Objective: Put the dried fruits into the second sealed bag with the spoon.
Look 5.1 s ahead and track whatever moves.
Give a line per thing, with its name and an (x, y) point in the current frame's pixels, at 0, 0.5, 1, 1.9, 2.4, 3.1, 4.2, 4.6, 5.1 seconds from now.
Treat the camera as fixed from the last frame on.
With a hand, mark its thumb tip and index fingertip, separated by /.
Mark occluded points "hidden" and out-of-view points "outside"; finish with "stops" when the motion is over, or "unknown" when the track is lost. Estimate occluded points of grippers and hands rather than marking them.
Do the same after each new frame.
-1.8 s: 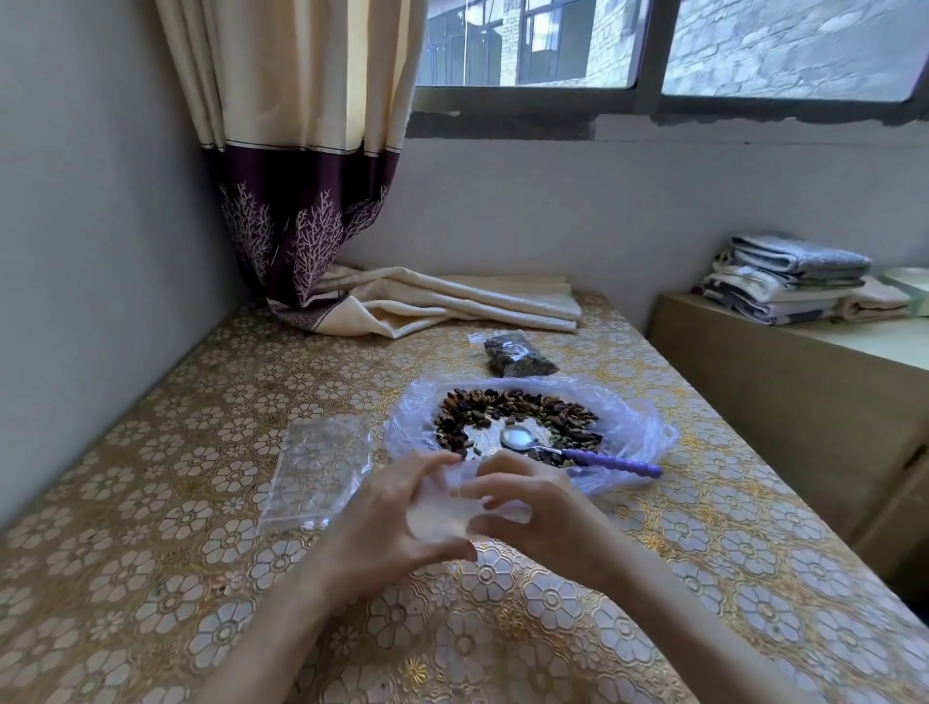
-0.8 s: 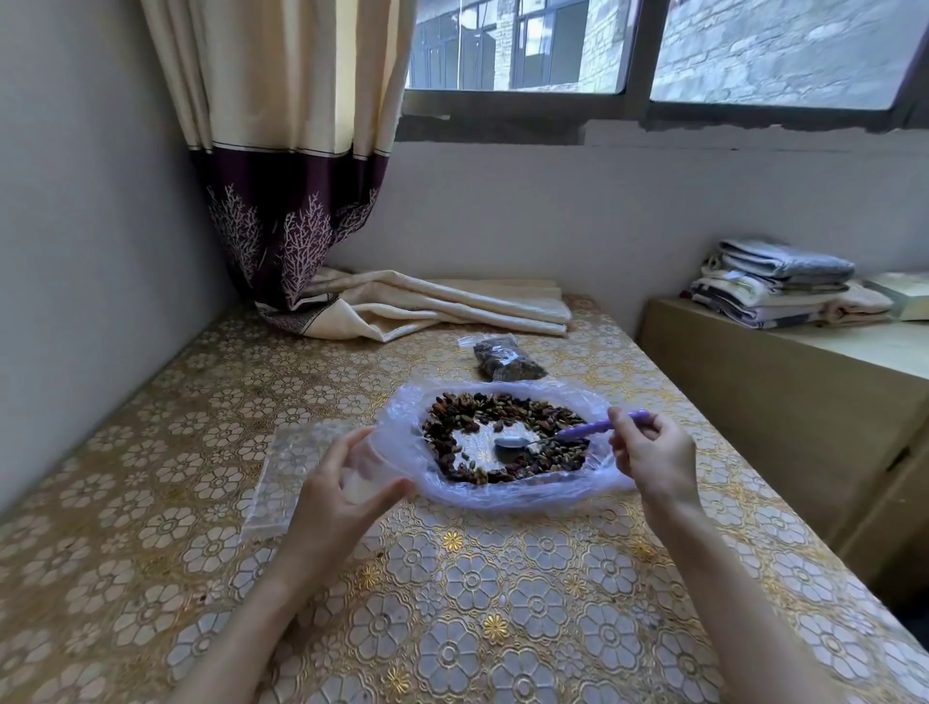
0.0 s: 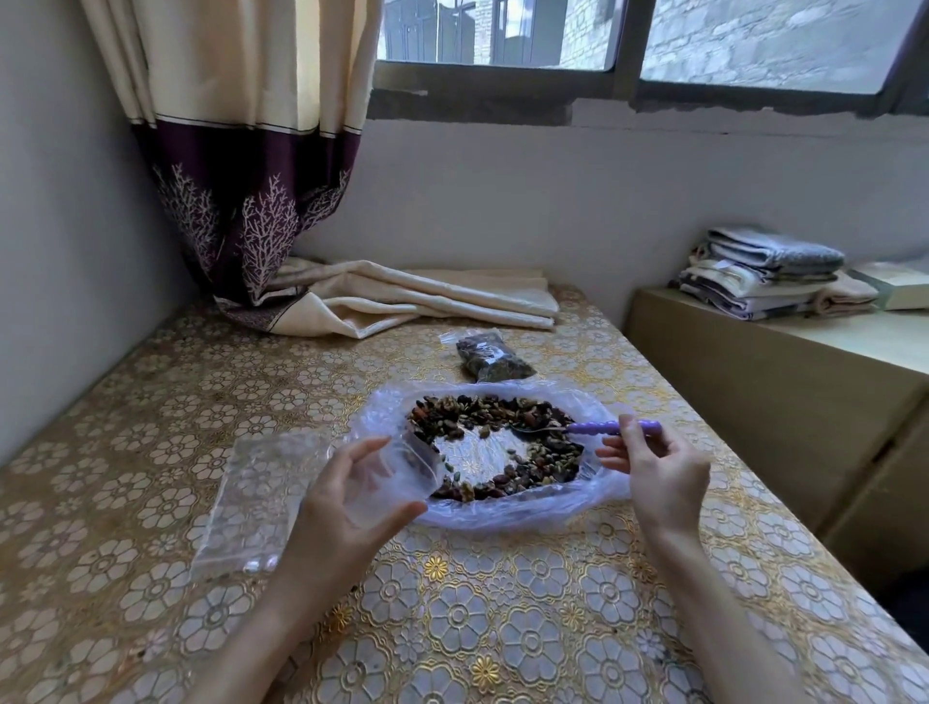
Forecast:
clear zip bag: (386, 486) (370, 479) (367, 479) (362, 475) (372, 480) stops
metal spoon with purple handle: (584, 428) (586, 430) (531, 428) (503, 422) (559, 421) (528, 426) (535, 414) (562, 436) (477, 444)
left hand: (426, 516)/(393, 444) (408, 502)/(368, 433) (406, 494)/(368, 434) (401, 487)/(362, 420) (408, 504)/(374, 430) (404, 500)/(374, 431) (401, 493)/(362, 429) stops
right hand: (627, 413)/(617, 427) (623, 427)/(612, 435) (581, 424)/(567, 431) (560, 429)/(554, 423) (586, 417)/(576, 413) (580, 421)/(564, 432) (587, 419)/(579, 411) (595, 424)/(585, 432) (502, 438)/(489, 430)

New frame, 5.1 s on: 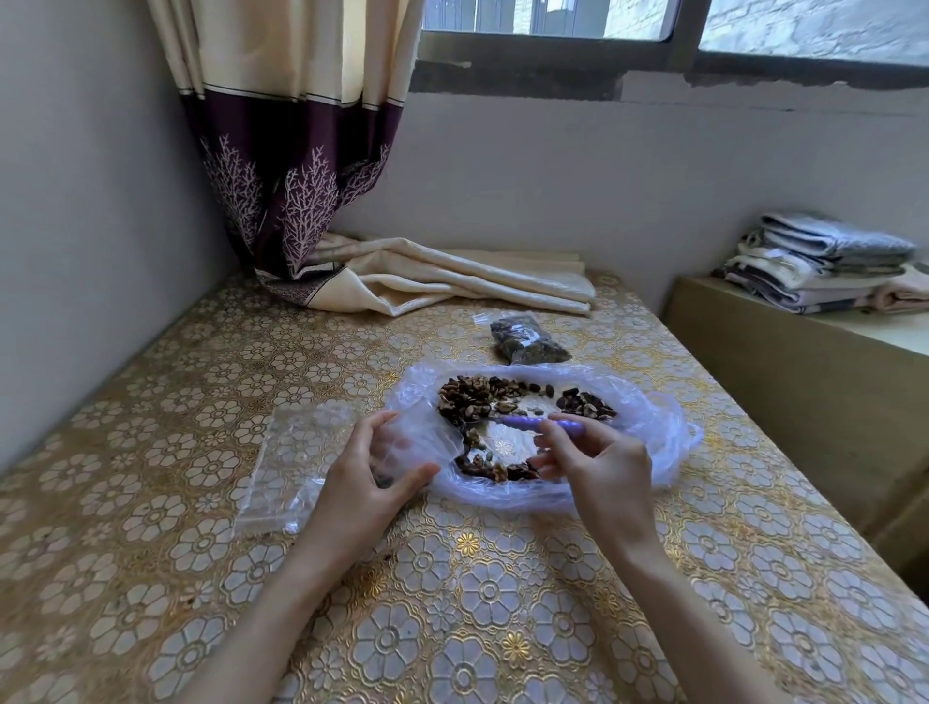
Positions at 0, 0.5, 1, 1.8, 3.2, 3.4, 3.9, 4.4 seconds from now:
metal spoon with purple handle: (520, 422) (530, 421) (540, 423) (595, 402) (563, 403) (545, 414) (471, 444) (604, 403)
right hand: (541, 419)/(530, 410) (576, 419)/(559, 428) (599, 422)/(582, 423) (634, 407)/(628, 399) (622, 401)/(605, 403) (605, 403)/(587, 408) (523, 460)/(504, 442) (643, 394)/(628, 401)

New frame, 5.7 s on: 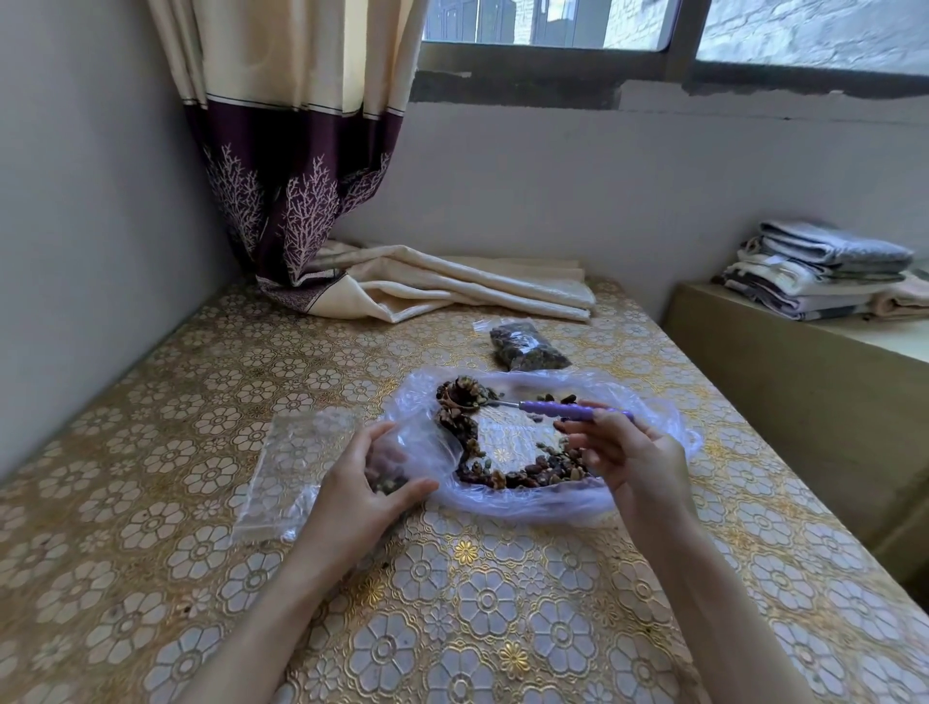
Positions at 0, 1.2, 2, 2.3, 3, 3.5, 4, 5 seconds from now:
clear zip bag: (404, 460) (402, 459) (402, 459) (403, 460) (393, 464) (395, 463) (391, 463) (383, 456)
metal spoon with purple handle: (541, 408) (575, 405) (520, 413) (535, 416) (472, 446) (538, 407) (558, 423) (516, 442)
left hand: (436, 485)/(402, 417) (439, 483)/(401, 417) (439, 482)/(402, 419) (440, 485)/(403, 418) (445, 482)/(397, 418) (437, 485)/(396, 419) (431, 476)/(396, 424) (418, 463)/(390, 416)
right hand: (591, 414)/(578, 410) (606, 403)/(596, 396) (550, 416)/(541, 410) (579, 415)/(568, 412) (523, 451)/(507, 438) (598, 413)/(586, 404) (590, 420)/(581, 413) (554, 440)/(540, 434)

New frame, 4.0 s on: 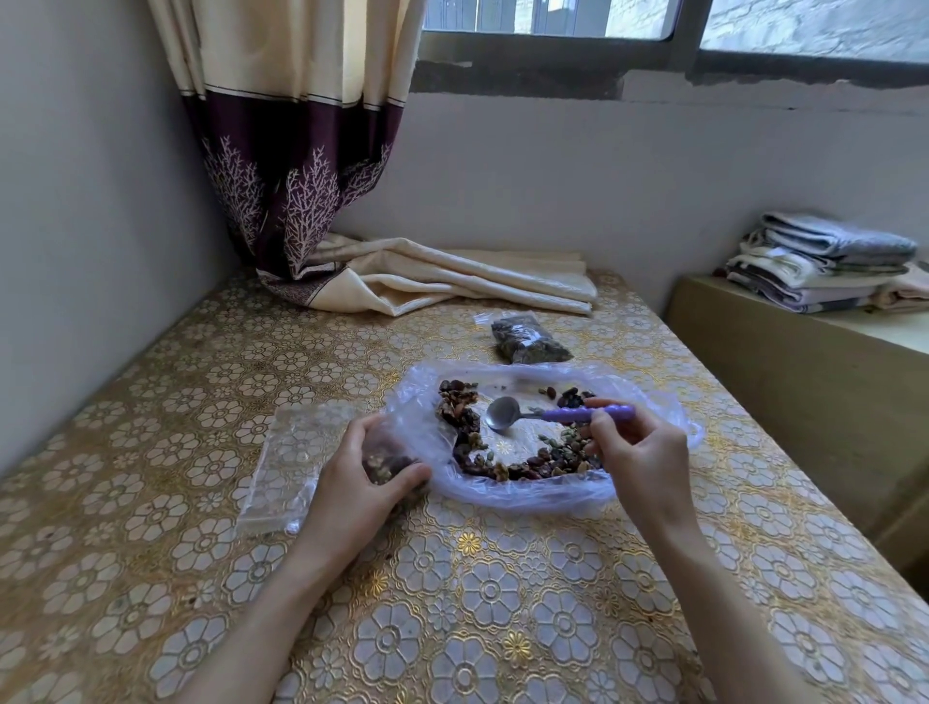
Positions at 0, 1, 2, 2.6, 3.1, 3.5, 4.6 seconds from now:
clear zip bag: (393, 456) (385, 449) (407, 452) (404, 453) (349, 432) (357, 457) (411, 450)
metal spoon with purple handle: (560, 415) (519, 434) (541, 395) (517, 400) (561, 414) (521, 424) (554, 385)
left hand: (433, 468)/(398, 416) (421, 456)/(392, 408) (432, 486)/(400, 413) (431, 489)/(403, 427) (392, 432)/(376, 415) (373, 415)/(362, 401) (430, 487)/(395, 411)
right hand: (593, 412)/(584, 405) (556, 432)/(542, 427) (596, 393)/(581, 390) (568, 418)/(553, 402) (593, 412)/(581, 404) (552, 423)/(540, 417) (610, 396)/(598, 389)

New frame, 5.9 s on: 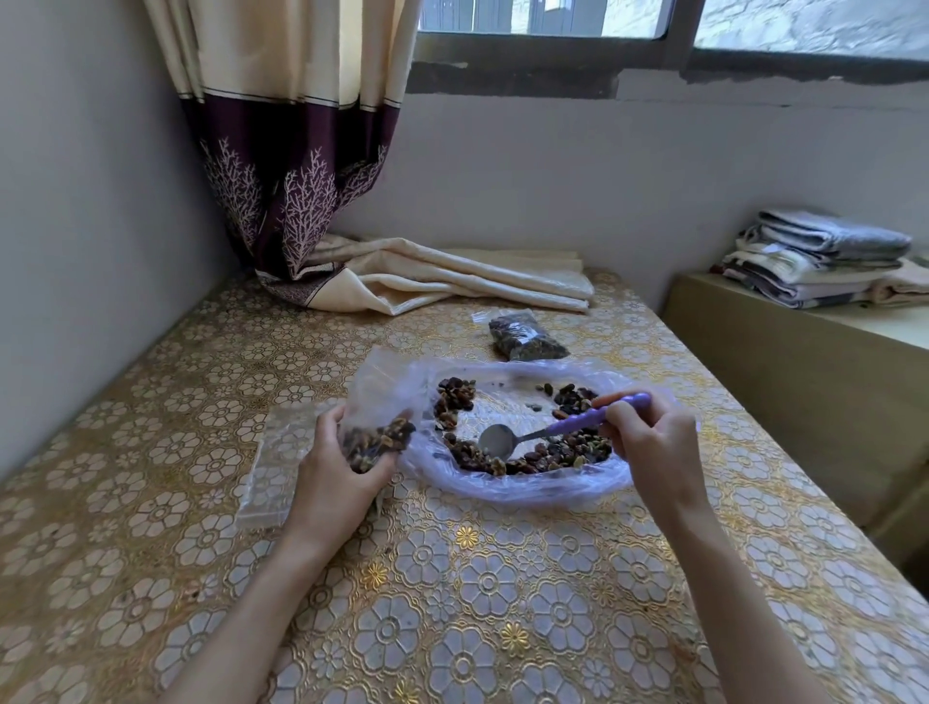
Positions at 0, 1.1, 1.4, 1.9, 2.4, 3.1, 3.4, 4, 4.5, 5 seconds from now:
clear zip bag: (377, 428) (402, 444) (401, 444) (399, 445) (390, 434) (384, 435) (389, 436) (390, 440) (386, 441) (374, 432)
metal spoon with purple handle: (566, 424) (557, 402) (539, 391) (486, 410) (548, 385) (506, 404) (525, 400) (524, 378) (481, 391) (549, 399)
left hand: (405, 448)/(362, 401) (424, 462)/(391, 427) (421, 459)/(393, 427) (422, 468)/(389, 424) (411, 456)/(375, 415) (404, 451)/(376, 415) (410, 455)/(386, 425) (410, 455)/(386, 425) (414, 458)/(377, 413) (395, 445)/(360, 405)
right hand: (607, 407)/(593, 411) (608, 403)/(592, 398) (594, 391)/(580, 388) (529, 431)/(517, 411) (568, 391)/(556, 383) (537, 403)/(525, 397) (562, 401)/(549, 398) (579, 374)/(560, 372) (525, 404)/(512, 386) (579, 398)/(564, 393)

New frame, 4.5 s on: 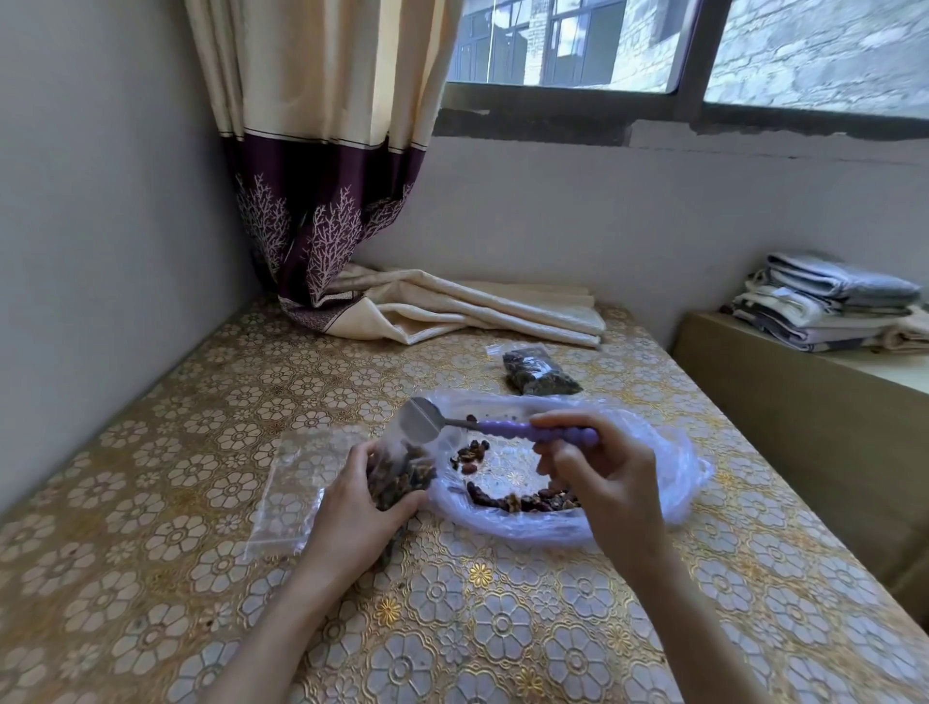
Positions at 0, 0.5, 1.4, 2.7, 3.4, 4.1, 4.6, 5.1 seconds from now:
clear zip bag: (402, 472) (391, 462) (393, 463) (404, 465) (409, 466) (435, 481) (440, 493) (437, 484)
metal spoon with purple handle: (502, 428) (565, 437) (550, 454) (562, 416) (527, 427) (627, 404) (625, 416) (611, 431)
left hand: (429, 491)/(394, 444) (410, 477)/(378, 435) (412, 477)/(379, 435) (418, 483)/(390, 443) (436, 495)/(396, 436) (441, 520)/(417, 441) (444, 530)/(433, 482) (443, 517)/(428, 477)
right hand: (545, 443)/(534, 425) (595, 437)/(581, 432) (579, 444)/(559, 445) (612, 427)/(596, 420) (570, 424)/(564, 421) (661, 370)/(651, 375) (649, 383)/(636, 393) (633, 405)/(620, 416)

